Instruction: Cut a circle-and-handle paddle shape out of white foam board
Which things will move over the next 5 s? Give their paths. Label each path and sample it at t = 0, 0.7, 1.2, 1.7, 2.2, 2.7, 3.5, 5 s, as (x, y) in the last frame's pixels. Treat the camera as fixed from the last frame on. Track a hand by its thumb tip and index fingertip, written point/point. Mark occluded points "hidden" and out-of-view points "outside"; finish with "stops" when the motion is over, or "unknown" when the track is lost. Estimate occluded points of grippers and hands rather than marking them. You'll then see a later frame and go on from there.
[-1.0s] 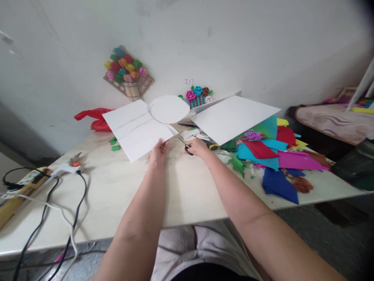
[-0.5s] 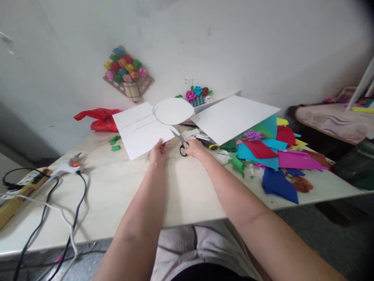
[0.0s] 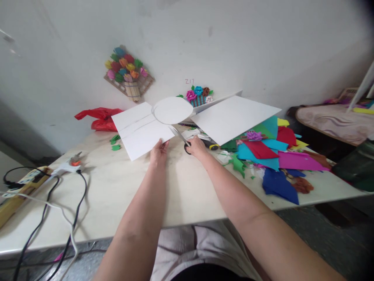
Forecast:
white foam board with paddle outline: (150, 125) (164, 125) (177, 124) (180, 126) (183, 126) (183, 126) (182, 127) (174, 124)
small white foam scrap: hidden (182, 135) (188, 141) (188, 136) (189, 136) (190, 136) hidden (202, 136)
left hand: (162, 140)/(159, 136) (166, 140)/(164, 137) (171, 141)/(169, 137) (172, 143)/(173, 138) (173, 143)/(174, 138) (174, 142)/(174, 137) (173, 143)/(172, 137) (170, 141)/(169, 137)
right hand: (186, 146)/(186, 144) (190, 143)/(185, 140) (186, 137)/(183, 136) (189, 138)/(187, 141) unknown

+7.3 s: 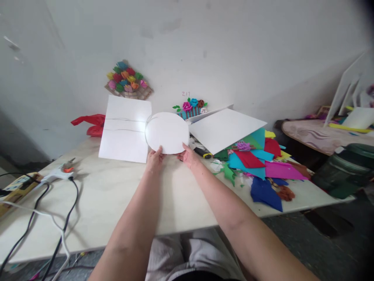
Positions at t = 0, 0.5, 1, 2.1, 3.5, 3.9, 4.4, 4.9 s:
white foam board with paddle outline: (141, 129) (158, 119) (169, 117) (180, 121) (162, 119) (159, 120) (154, 119) (160, 120)
left hand: (162, 145)/(160, 145) (164, 146)/(162, 147) (165, 148)/(166, 147) (169, 152)/(169, 149) (159, 148)/(160, 148) stops
right hand: (181, 143)/(178, 145) (186, 146)/(187, 143) (187, 145)/(187, 143) (188, 145)/(190, 142) (183, 147)/(182, 147) (188, 143)/(185, 145) (184, 155)/(183, 153) (185, 156)/(187, 154)

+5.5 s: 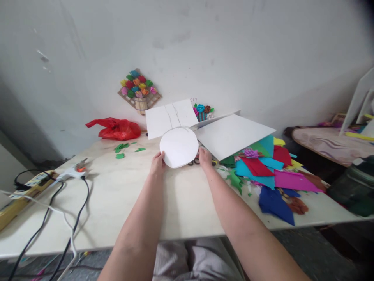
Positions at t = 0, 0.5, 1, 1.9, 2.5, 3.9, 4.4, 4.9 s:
white foam board with paddle outline: (175, 127) (181, 132) (183, 126) (186, 133) (190, 136) (161, 138) (158, 131) (161, 130)
left hand: (166, 151)/(165, 151) (163, 148)/(165, 149) (166, 150)/(162, 145) (163, 151)/(159, 145) (158, 152)/(155, 146) (150, 147)/(157, 145) (167, 149)/(165, 145) (166, 150)/(164, 148)
right hand: (198, 147)/(195, 152) (194, 149)/(196, 152) (185, 150)/(186, 152) (187, 147)/(185, 148) (201, 143)/(200, 146) (191, 152)/(193, 149) (181, 151)/(180, 154) unknown

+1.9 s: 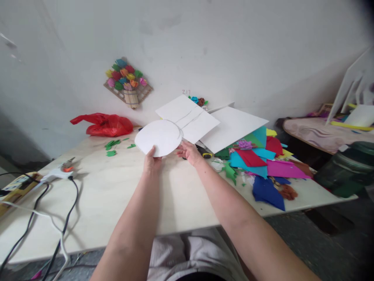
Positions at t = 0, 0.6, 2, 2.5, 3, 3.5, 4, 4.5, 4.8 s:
white foam board with paddle outline: (179, 126) (184, 130) (154, 133) (150, 126) (153, 124) (153, 129) (160, 130) (164, 131) (167, 132)
left hand: (156, 147)/(151, 141) (151, 147)/(148, 141) (142, 143)/(149, 141) (160, 144)/(158, 140) (159, 145)/(157, 143) stops
right hand: (180, 141)/(179, 142) (195, 137)/(194, 139) (185, 146)/(188, 144) (175, 145)/(174, 149) unknown

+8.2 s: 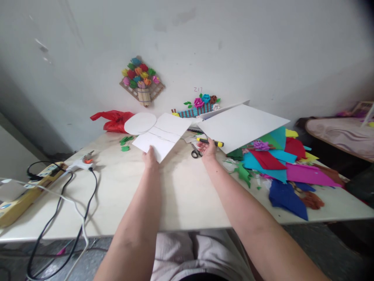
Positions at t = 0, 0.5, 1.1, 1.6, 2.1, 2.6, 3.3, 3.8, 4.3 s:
white foam board with paddle outline: (158, 132) (155, 132) (164, 131) (163, 136) (158, 137) (161, 139) (171, 146) stops
yellow and black utility knife: (210, 142) (201, 145) (205, 143) (209, 142) (208, 142) (204, 139) (208, 138) (197, 138) (184, 136)
left hand: (151, 146)/(150, 146) (149, 146)/(149, 145) (156, 144)/(155, 145) (156, 146)/(149, 146) (150, 147)/(146, 149) (152, 149)/(148, 151) (159, 152)/(152, 153) (175, 160)/(164, 149) (167, 150)/(161, 150)
right hand: (207, 136)/(204, 139) (194, 139)/(192, 141) (201, 137)/(201, 136) (201, 136)/(203, 140) (203, 137)/(202, 139) (197, 137)/(199, 135) (201, 132)/(202, 134) (185, 136)/(189, 136) (174, 132)/(176, 137)

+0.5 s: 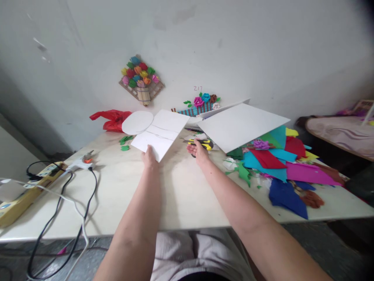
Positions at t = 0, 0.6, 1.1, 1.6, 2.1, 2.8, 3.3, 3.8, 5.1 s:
white foam board with paddle outline: (155, 131) (164, 131) (162, 136) (158, 136) (161, 138) (171, 145) (173, 146) (170, 147) (170, 147)
yellow and black utility knife: (200, 144) (205, 142) (209, 141) (208, 141) (204, 138) (208, 137) (197, 137) (184, 136) (184, 128)
left hand: (149, 145)/(149, 145) (156, 144)/(155, 144) (155, 145)/(149, 145) (150, 147)/(146, 149) (152, 148)/(148, 150) (159, 152)/(152, 153) (175, 159)/(163, 148) (167, 150)/(161, 150) (166, 151)/(155, 144)
right hand: (194, 138)/(192, 140) (201, 136)/(201, 135) (201, 135)/(203, 140) (203, 136)/(202, 139) (197, 136)/(199, 134) (201, 131)/(202, 133) (185, 135)/(189, 135) (174, 131)/(176, 136) (172, 130)/(172, 130)

